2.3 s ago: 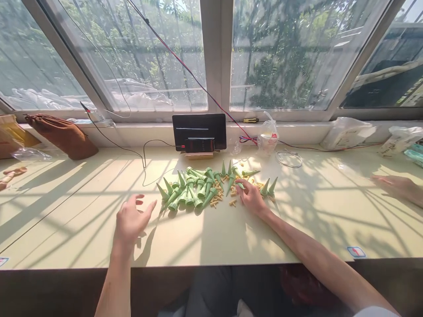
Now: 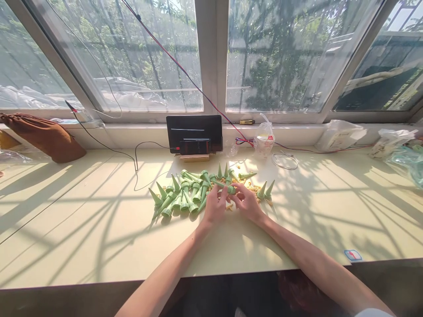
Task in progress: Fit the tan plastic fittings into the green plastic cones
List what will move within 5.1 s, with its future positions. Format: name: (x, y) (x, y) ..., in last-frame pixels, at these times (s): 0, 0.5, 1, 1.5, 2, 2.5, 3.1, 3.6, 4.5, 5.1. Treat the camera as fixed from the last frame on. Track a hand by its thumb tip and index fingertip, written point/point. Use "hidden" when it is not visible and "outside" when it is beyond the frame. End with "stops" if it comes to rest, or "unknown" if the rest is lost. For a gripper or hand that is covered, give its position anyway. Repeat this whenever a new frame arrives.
green plastic cone: (228, 188) (217, 192) (218, 194) (220, 192) (220, 193) (221, 192) (225, 193) stops
left hand: (228, 186)/(228, 189) (212, 180)/(214, 187) (214, 181)/(218, 187) (217, 181)/(220, 188) (218, 182)/(220, 189) (217, 182)/(221, 187) (224, 184)/(227, 189) (227, 185)/(229, 191) stops
right hand: (229, 195)/(230, 188) (234, 191)/(233, 187) (232, 196)/(229, 195) (231, 197)/(228, 198) (231, 198)/(230, 200) (231, 192)/(232, 195) (236, 189)/(237, 190) (236, 190)/(236, 190) (235, 190)/(236, 191) (235, 189)/(238, 194)

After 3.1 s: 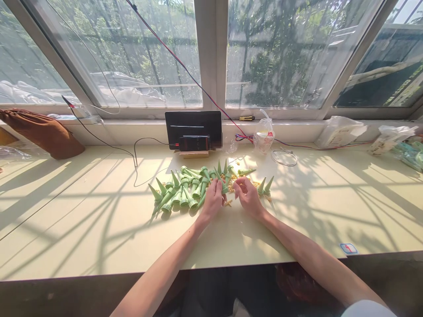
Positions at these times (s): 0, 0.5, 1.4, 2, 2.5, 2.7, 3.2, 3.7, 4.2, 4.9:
green plastic cone: (224, 189) (226, 190) (226, 190) (226, 191) (226, 191) (226, 190) (225, 180) (224, 180) (227, 178) (227, 178)
left hand: (223, 180)/(226, 185) (226, 181)/(228, 187) (226, 181)/(226, 188) (226, 183)/(226, 187) (227, 183)/(228, 184) (227, 183)/(227, 186) (231, 184)/(229, 185) stops
right hand: (235, 184)/(236, 186) (234, 185)/(235, 186) (234, 185)/(235, 187) (234, 185)/(236, 190) (233, 184)/(238, 192) (233, 184)/(238, 193) (235, 183)/(238, 192) (233, 185)/(232, 187) (234, 184)/(234, 187) (234, 185)/(237, 195)

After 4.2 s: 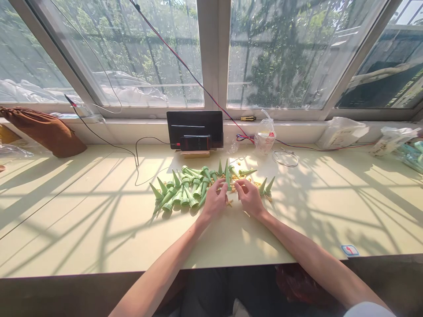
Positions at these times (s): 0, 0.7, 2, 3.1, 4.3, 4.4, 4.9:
right hand: (235, 184)/(235, 187) (235, 185)/(238, 195) (234, 185)/(236, 192) (234, 185)/(233, 183) (234, 185)/(240, 196) stops

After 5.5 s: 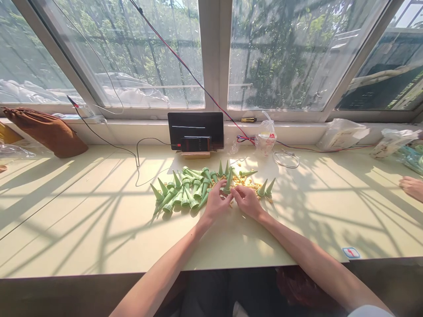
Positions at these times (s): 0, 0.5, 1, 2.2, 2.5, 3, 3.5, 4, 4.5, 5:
right hand: (232, 189)/(235, 199) (232, 190)/(233, 193) (232, 191)/(233, 194) (231, 191)/(234, 197) (232, 192)/(234, 198) (232, 193)/(234, 198) (232, 192)/(234, 198) (233, 190)/(235, 196) (235, 186)/(233, 186) (235, 187)/(234, 188)

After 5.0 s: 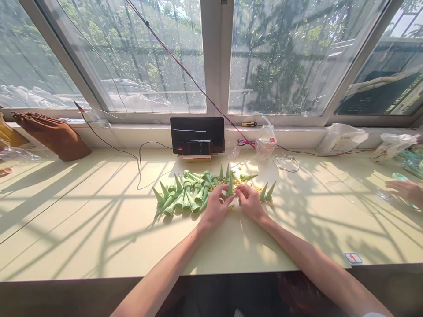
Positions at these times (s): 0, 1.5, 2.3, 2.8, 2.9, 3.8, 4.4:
left hand: (234, 196)/(232, 189) (231, 190)/(230, 187) (233, 190)/(231, 187) (231, 188)/(229, 188) (231, 188)/(230, 189) (232, 191)/(233, 186) (229, 186)/(229, 192)
right hand: (236, 190)/(235, 191) (233, 193)/(234, 195) (234, 190)/(236, 197) (234, 192)/(232, 194) (235, 192)/(234, 197) (234, 191)/(235, 200) (234, 191)/(233, 196)

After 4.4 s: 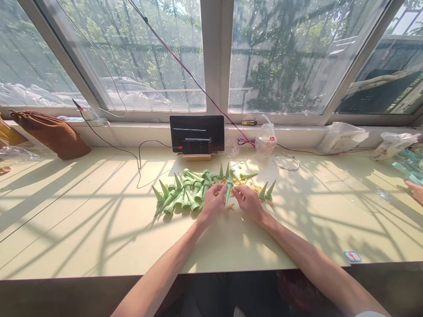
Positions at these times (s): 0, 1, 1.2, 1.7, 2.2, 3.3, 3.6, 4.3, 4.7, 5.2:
green plastic cone: (228, 194) (230, 185) (231, 186) (231, 184) (228, 187) (232, 186) (232, 186) (228, 197) stops

